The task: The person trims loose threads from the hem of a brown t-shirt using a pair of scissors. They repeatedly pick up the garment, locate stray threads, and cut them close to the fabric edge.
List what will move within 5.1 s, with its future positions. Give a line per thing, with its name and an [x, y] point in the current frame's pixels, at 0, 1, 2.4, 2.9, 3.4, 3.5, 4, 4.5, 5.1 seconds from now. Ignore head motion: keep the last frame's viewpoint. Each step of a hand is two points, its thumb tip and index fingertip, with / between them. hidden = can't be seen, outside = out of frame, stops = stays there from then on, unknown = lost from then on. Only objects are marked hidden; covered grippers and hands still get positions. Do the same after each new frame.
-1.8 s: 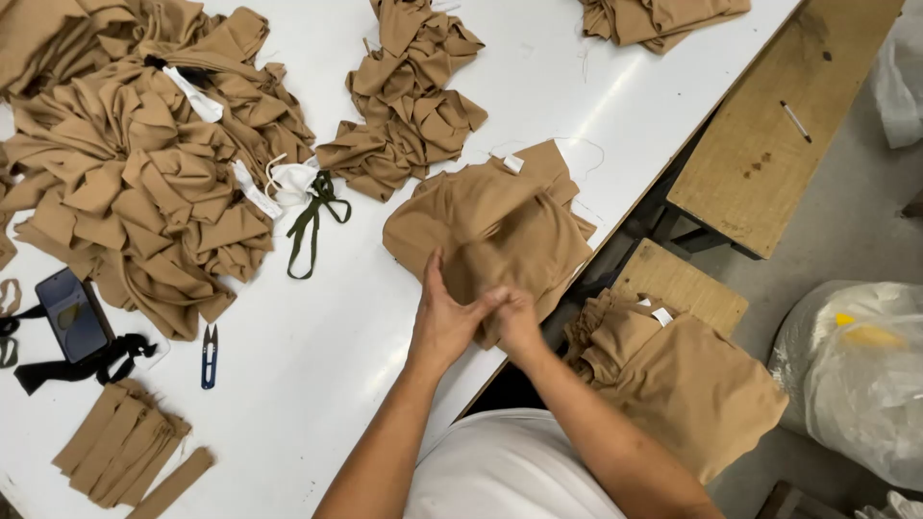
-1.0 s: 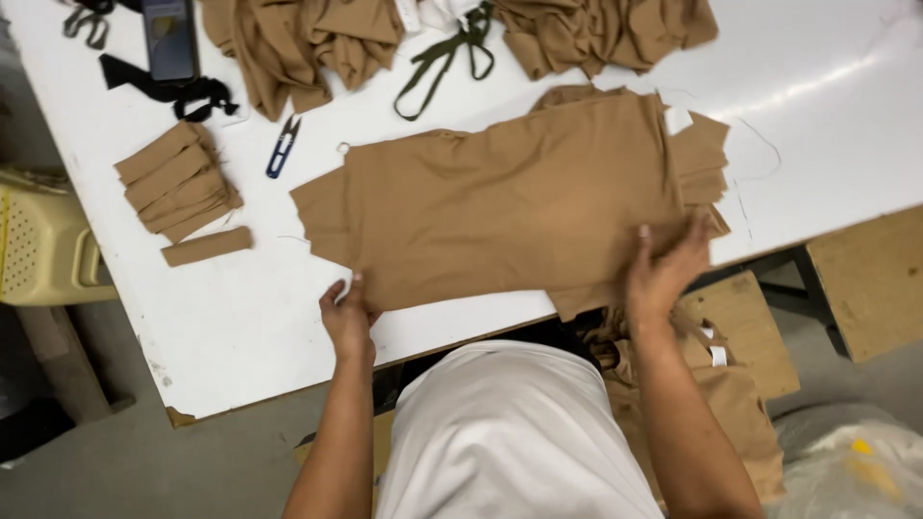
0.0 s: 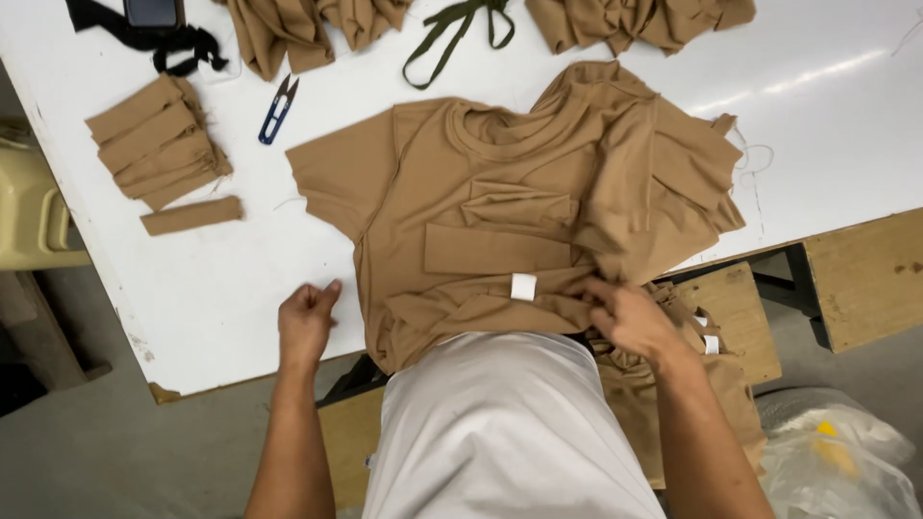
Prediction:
brown t-shirt: [483, 216] [510, 195] [516, 203] [524, 209] [500, 211] [477, 210] [454, 219] stops
brown t-shirt: [699, 180] [699, 180] [699, 180] [699, 180] [699, 180] [699, 180] [691, 145] [680, 149] [710, 138]
bunch of brown fabric strips: [498, 234] [520, 237] [247, 300] [244, 310] stops
left hand: [336, 286]/[329, 311] [541, 258]/[531, 218] [260, 297]/[231, 316] [307, 247]/[268, 239] [417, 225]/[374, 204] [455, 237]/[399, 181] [389, 211]/[399, 215] [403, 200]/[403, 206] [407, 199]/[406, 206]
right hand: [590, 310]/[579, 297] [672, 195]/[676, 174] [719, 184]/[698, 173] [761, 167]/[768, 178] [643, 228]/[661, 198] [539, 300]/[527, 271] [668, 179]/[698, 140] [815, 103]/[815, 105] [627, 240]/[624, 224]

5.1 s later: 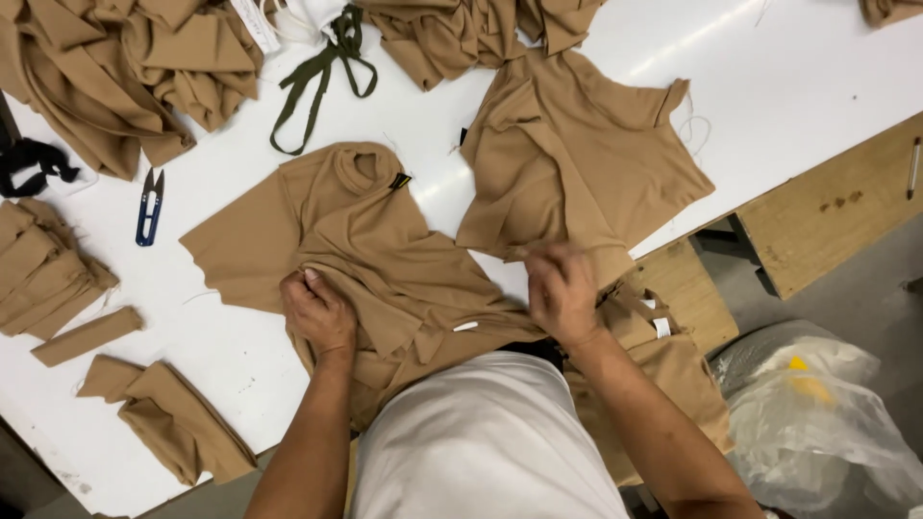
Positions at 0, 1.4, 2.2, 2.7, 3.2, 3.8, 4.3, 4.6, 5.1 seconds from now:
brown t-shirt: [368, 274] [340, 280] [340, 280] [340, 280] [340, 280] [353, 282] [393, 268] [375, 313] [387, 276]
brown t-shirt: [577, 166] [653, 132] [631, 150] [624, 147] [618, 151] [534, 145] stops
blue thread snips: [149, 208] [149, 208] [149, 208] [149, 208] [149, 208] [149, 208] [145, 217] [104, 217] [144, 198]
left hand: [307, 273]/[309, 279] [439, 199]/[406, 181] [402, 215]/[382, 205] [394, 224]/[384, 214] [488, 227]/[485, 213] [191, 269]/[176, 260] [158, 217]/[129, 211] [111, 215]/[96, 214] [148, 202]/[164, 194]
right hand: [535, 269]/[526, 258] [609, 216]/[644, 173] [555, 261]/[558, 255] [549, 265]/[529, 254] [478, 232]/[491, 231] [421, 353]/[413, 294] [564, 254]/[573, 272] [312, 345]/[319, 324] [279, 258]/[299, 242]

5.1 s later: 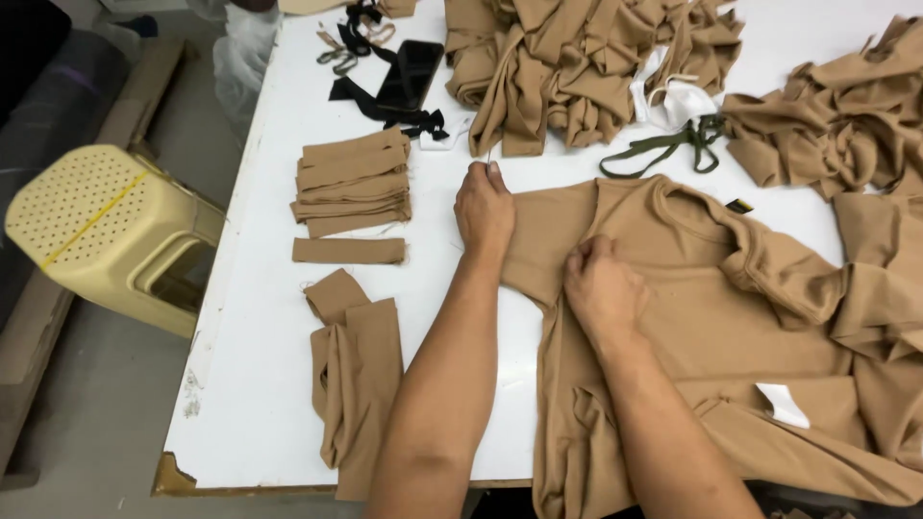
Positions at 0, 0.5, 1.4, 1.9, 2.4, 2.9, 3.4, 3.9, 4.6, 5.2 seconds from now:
brown t-shirt: [671, 324] [680, 320] [688, 315] [687, 341] [730, 250] [656, 283] [678, 292] [660, 317] [666, 292] [660, 299]
bunch of brown fabric strips: [353, 375] [353, 375] [353, 375] [353, 375] [353, 375] [330, 376] [314, 349] stops
blue thread snips: [487, 164] hidden hidden [610, 206] [600, 146] [576, 211] [556, 266] [539, 312] [643, 371] [649, 365]
left hand: [490, 167]/[491, 175] [416, 58]/[408, 56] [455, 99]/[404, 73] [609, 224]/[624, 195] [639, 163]/[617, 158] [343, 338]/[329, 316] [612, 336]/[607, 299] [570, 331]/[563, 300] [660, 376]/[653, 335] [669, 378]/[654, 337]
right hand: [572, 254]/[587, 256] [569, 252]/[590, 256] [579, 243]/[597, 250] [660, 238]/[665, 241] unknown

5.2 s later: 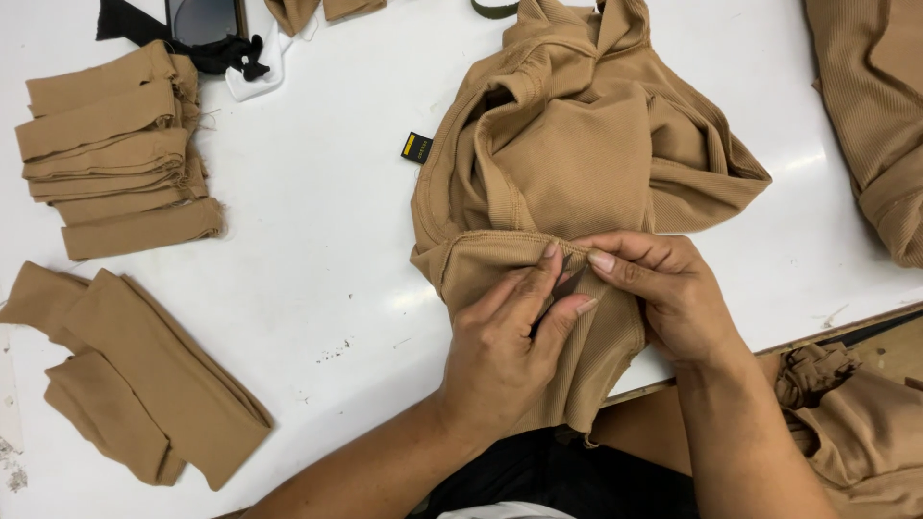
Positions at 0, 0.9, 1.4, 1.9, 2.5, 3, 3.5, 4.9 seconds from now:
brown t-shirt: [570, 187] [567, 183] [570, 178] [567, 176] [580, 178] [592, 184] [576, 190] [585, 189]
blue thread snips: [555, 293] [558, 290] [559, 283] [559, 290] [547, 282] [519, 259] [508, 253] [508, 239]
left hand: [585, 302]/[560, 249] [583, 299]/[558, 246] [582, 295]/[557, 242] [592, 299]/[563, 237] [579, 281]/[561, 223] [562, 263]/[545, 198] [540, 249]/[536, 211] [537, 247]/[530, 262]
right hand: [596, 263]/[571, 245] [593, 265]/[567, 245] [594, 264]/[568, 248] [582, 272]/[560, 262] [574, 265]/[564, 255] [572, 261]/[572, 254] [580, 247]/[579, 241] [602, 240]/[598, 242]

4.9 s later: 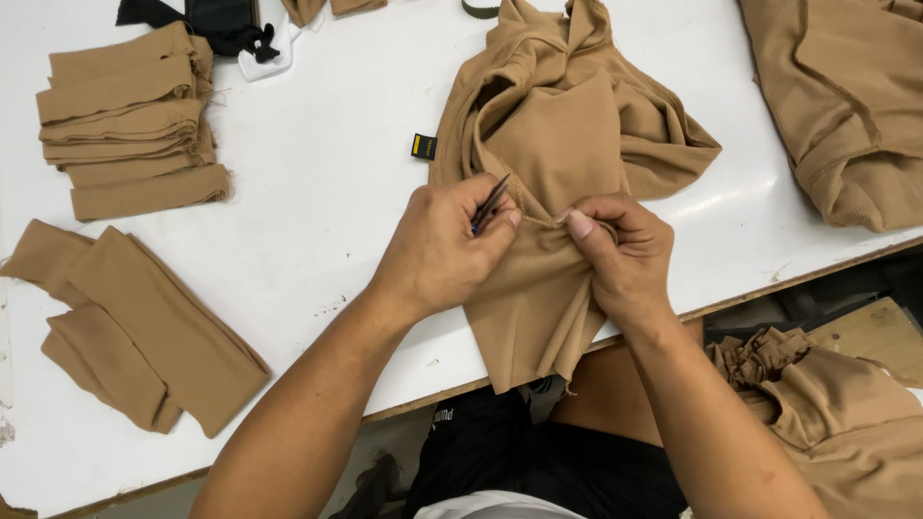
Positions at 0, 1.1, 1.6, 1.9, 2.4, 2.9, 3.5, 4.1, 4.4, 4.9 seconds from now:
brown t-shirt: [555, 166] [551, 164] [568, 188] [558, 188] [580, 204] [581, 192] [640, 244] [629, 204] [629, 196] [637, 193]
blue thread snips: [487, 208] [511, 229] [472, 246] [393, 169] [537, 297] [558, 273] [543, 265] [585, 266] [605, 253] [563, 279]
left hand: [513, 215]/[507, 229] [558, 238]/[556, 252] [511, 204]/[521, 228] [439, 161]/[442, 171] [577, 299]/[570, 285] [587, 270]/[580, 261] [583, 271]/[573, 290] [624, 273]/[608, 287] [659, 276]/[630, 285] [637, 248]/[628, 259]
right hand: [571, 214]/[568, 218] [562, 251]/[552, 242] [601, 263]/[601, 257] [621, 258]/[633, 248] [661, 257]/[638, 253] [644, 251]/[618, 251] [675, 184]/[667, 158] [604, 298]/[607, 276] [653, 305]/[617, 285] [624, 307]/[609, 282]

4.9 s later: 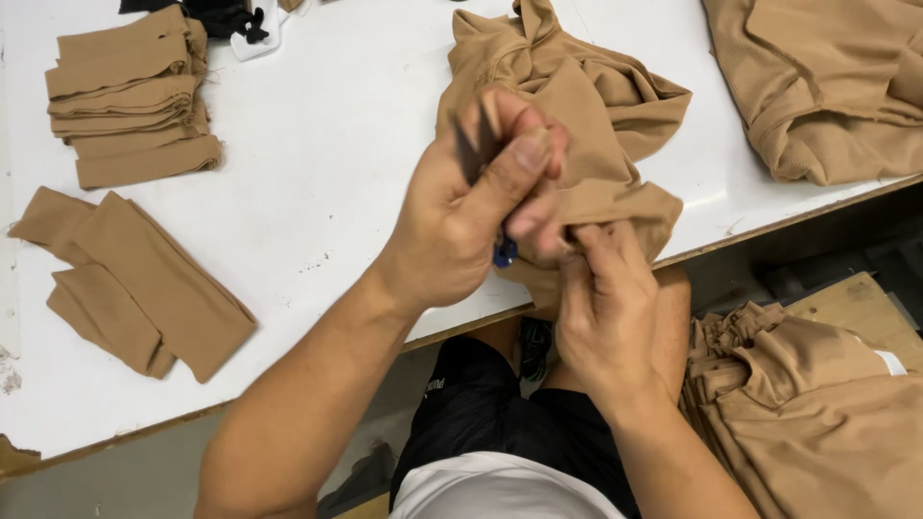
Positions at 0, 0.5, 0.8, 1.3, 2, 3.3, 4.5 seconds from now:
brown t-shirt: [577, 137] [575, 136] [559, 128] [558, 139] [555, 149] [551, 143] [507, 152]
blue thread snips: [487, 180] [534, 211] [554, 225] [507, 264] [326, 92] [486, 264] hidden
left hand: [542, 146]/[542, 164] [518, 146]/[519, 142] [523, 206]/[518, 207] [508, 224]/[510, 209] outside [469, 185]/[468, 196] [145, 16]/[151, 35]
right hand: [571, 242]/[557, 220] [618, 220]/[590, 209] [593, 261]/[588, 270] [613, 210]/[620, 215] [590, 262]/[598, 266] [585, 228]/[589, 233] [696, 243]/[689, 249]

